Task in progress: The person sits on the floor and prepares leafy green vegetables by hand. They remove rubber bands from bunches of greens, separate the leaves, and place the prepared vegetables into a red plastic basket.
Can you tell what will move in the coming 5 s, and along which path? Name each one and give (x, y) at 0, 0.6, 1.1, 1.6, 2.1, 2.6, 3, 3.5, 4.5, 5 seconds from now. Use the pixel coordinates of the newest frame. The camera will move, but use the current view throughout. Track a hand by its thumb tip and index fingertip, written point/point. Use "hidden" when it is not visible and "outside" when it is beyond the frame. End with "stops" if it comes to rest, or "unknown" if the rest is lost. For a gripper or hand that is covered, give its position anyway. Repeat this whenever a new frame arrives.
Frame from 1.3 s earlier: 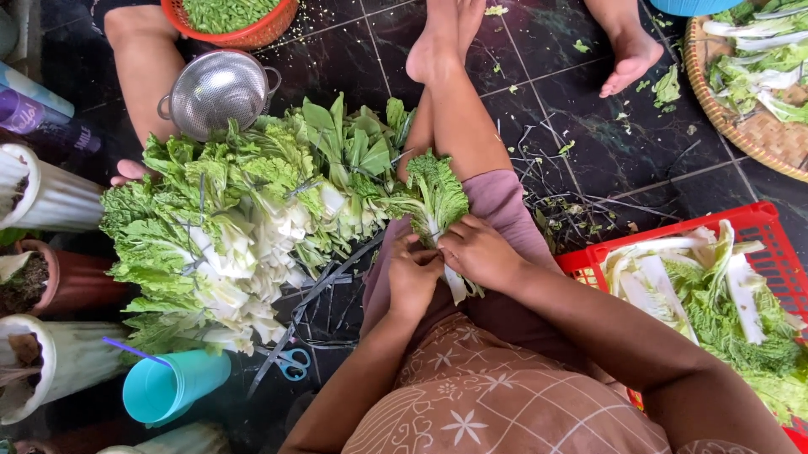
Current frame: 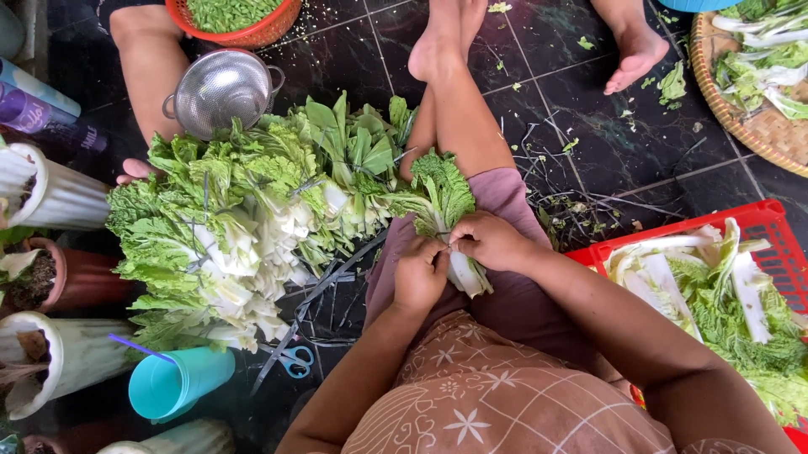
tied bundle of napa cabbage leaves: (446, 219) (449, 214) (377, 179) (150, 238) (150, 239) (174, 257) stops
bunch of loose napa cabbage leaves: hidden hidden hidden hidden hidden (658, 304) (658, 304) (658, 304) (660, 315) (677, 319)
thin grey tie strip: hidden hidden hidden hidden hidden hidden hidden (571, 178) (536, 280) (536, 280)
left hand: (446, 251)/(445, 246) (479, 248)/(432, 219) (381, 237)/(334, 210) (195, 268)/(161, 261) (190, 257)/(153, 260) (456, 254)/(450, 234) (485, 273)/(483, 252) (495, 259)/(479, 215) (438, 301)/(440, 271) (447, 302)/(450, 275)
right hand: (450, 245)/(453, 241) (485, 207)/(478, 193) (502, 197)/(497, 191) (490, 203)/(487, 193) (521, 195)/(521, 187) (659, 183)/(653, 177) (593, 202)/(585, 194) (594, 187)/(582, 174) (642, 280)/(674, 271) (662, 272)/(669, 284)

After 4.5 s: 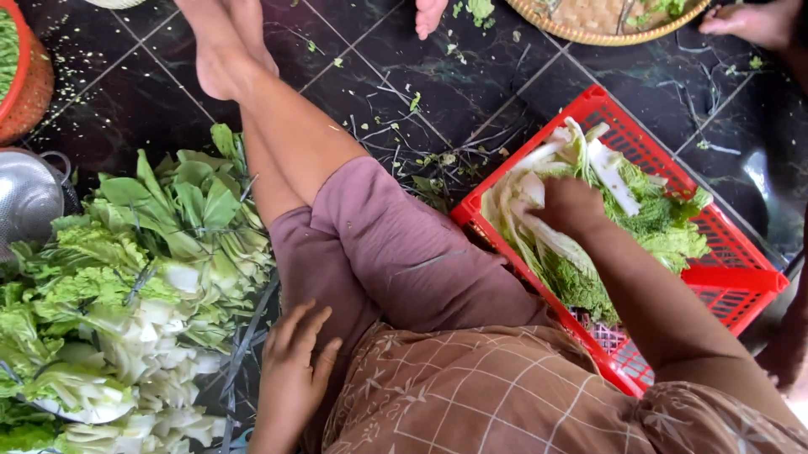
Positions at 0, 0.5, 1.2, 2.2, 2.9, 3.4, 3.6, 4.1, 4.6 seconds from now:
bunch of loose napa cabbage leaves: (545, 242) (556, 245) (578, 217) (376, 269) (388, 263) (391, 280) (386, 268) (297, 216) (326, 273)
left hand: (337, 344)/(326, 312) (344, 343)/(335, 314) (357, 350)/(345, 322) (393, 273)/(345, 227) (346, 258)/(324, 224) (395, 300)/(337, 241) (400, 307)/(362, 252) (329, 330)/(315, 341) (339, 338)/(329, 366)
right hand: (519, 216)/(542, 194) (528, 206)/(539, 213) (562, 192)/(560, 187) (322, 240)/(327, 204) (351, 200)/(358, 177) (352, 235)/(344, 222) (353, 241)/(325, 222) (359, 176)/(271, 193) (382, 314)/(362, 322)

